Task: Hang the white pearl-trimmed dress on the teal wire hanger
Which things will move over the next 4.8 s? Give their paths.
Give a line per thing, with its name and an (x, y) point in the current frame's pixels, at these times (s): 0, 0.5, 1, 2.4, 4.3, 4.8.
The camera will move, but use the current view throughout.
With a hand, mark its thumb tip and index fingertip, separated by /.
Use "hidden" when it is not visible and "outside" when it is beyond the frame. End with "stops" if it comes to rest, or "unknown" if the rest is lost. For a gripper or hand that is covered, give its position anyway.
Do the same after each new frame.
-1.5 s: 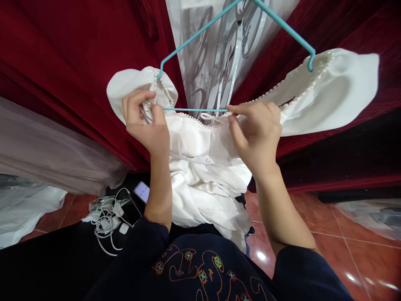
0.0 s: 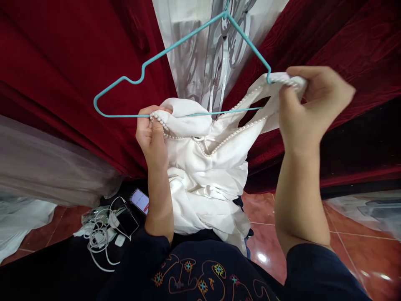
white pearl-trimmed dress: (206, 167) (207, 176) (204, 179) (205, 172) (204, 165) (201, 165)
teal wire hanger: (204, 114) (208, 113) (210, 112) (226, 110) (209, 115) (212, 115)
left hand: (156, 109)/(161, 112) (156, 109)/(162, 112) (161, 111)/(167, 113) (183, 104)/(195, 114) (180, 111)/(175, 117) (178, 124)/(187, 123)
right hand: (289, 85)/(287, 71) (287, 120)/(293, 118) (243, 109)/(245, 108) (259, 109)/(259, 111) (268, 72)/(285, 29) (228, 124)/(217, 114)

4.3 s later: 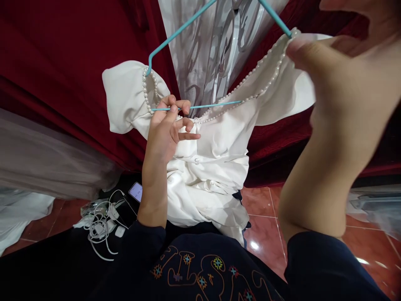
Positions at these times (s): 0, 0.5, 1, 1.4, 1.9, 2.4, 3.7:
white pearl-trimmed dress: (206, 159) (203, 159) (202, 158) (202, 156) (206, 164) (207, 158) (199, 171)
left hand: (181, 100)/(175, 107) (180, 114)/(189, 114) (138, 68)/(139, 74) (100, 86)/(103, 98) (175, 106)/(180, 103) (174, 108)/(179, 107) (132, 126)/(136, 121)
right hand: (282, 55)/(307, 2) (233, 115)/(222, 104) (232, 116)/(219, 103) (231, 115)/(217, 104) (225, 120)/(216, 104) (342, 36)/(334, 19) (253, 102)/(250, 105)

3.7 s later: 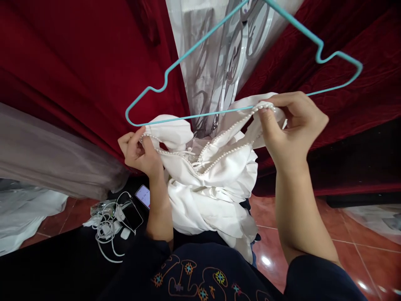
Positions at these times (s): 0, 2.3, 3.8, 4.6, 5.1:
white pearl-trimmed dress: (206, 178) (215, 161) (211, 168) (214, 170) (208, 185)
teal wire hanger: (226, 111) (230, 104) (227, 106) (229, 106) (237, 111)
left hand: (142, 131)/(145, 127) (174, 82)/(188, 52) (169, 110)/(178, 103) (171, 117)/(178, 110) (151, 132)/(153, 126)
right hand: (263, 109)/(259, 112) (365, 14)/outside (251, 107)/(243, 104) (357, 112)/(347, 113) (259, 113)/(253, 111)

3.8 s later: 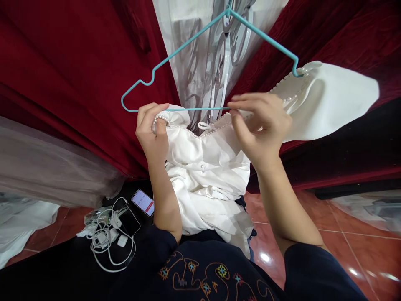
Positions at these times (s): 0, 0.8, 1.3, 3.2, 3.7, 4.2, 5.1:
white pearl-trimmed dress: (206, 167) (208, 169) (203, 184) (211, 155) (205, 167) (202, 166) (203, 170)
teal wire hanger: (216, 109) (218, 108) (226, 112) (230, 106) (220, 106) (212, 111) (214, 112)
left hand: (162, 114)/(171, 106) (164, 120)/(171, 113) (145, 135)/(147, 129) (159, 86)/(177, 76) (159, 85)/(177, 66) (140, 98)/(150, 81) (166, 120)/(172, 113)
right hand: (238, 109)/(231, 106) (331, 110)/(322, 112) (246, 114)/(240, 112) unknown

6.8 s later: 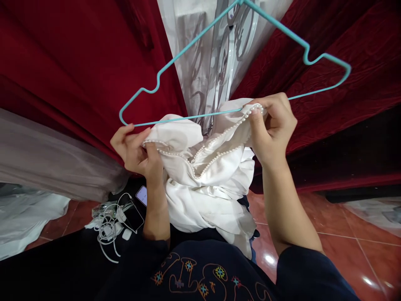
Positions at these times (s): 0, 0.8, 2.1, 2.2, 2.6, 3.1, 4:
white pearl-trimmed dress: (204, 182) (204, 173) (206, 162) (207, 162) (202, 163) (199, 167) (203, 162)
teal wire hanger: (226, 112) (232, 113) (222, 104) (223, 104) (214, 111) (214, 116) (215, 114)
left hand: (146, 133)/(150, 130) (174, 84)/(161, 60) (159, 84)/(170, 68) (165, 83)/(165, 64) (159, 131)/(162, 129) (168, 134)/(168, 134) (171, 137)/(154, 116)

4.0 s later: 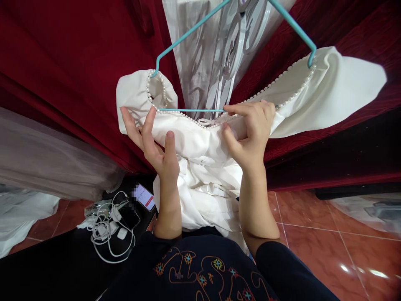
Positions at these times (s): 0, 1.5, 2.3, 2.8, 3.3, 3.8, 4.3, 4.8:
left hand: (174, 133)/(155, 109) (186, 133)/(161, 102) (188, 132)/(161, 102) (186, 137)/(163, 102) (187, 135)/(162, 103) (186, 133)/(163, 102) (182, 125)/(157, 84) (155, 88)/(142, 73)

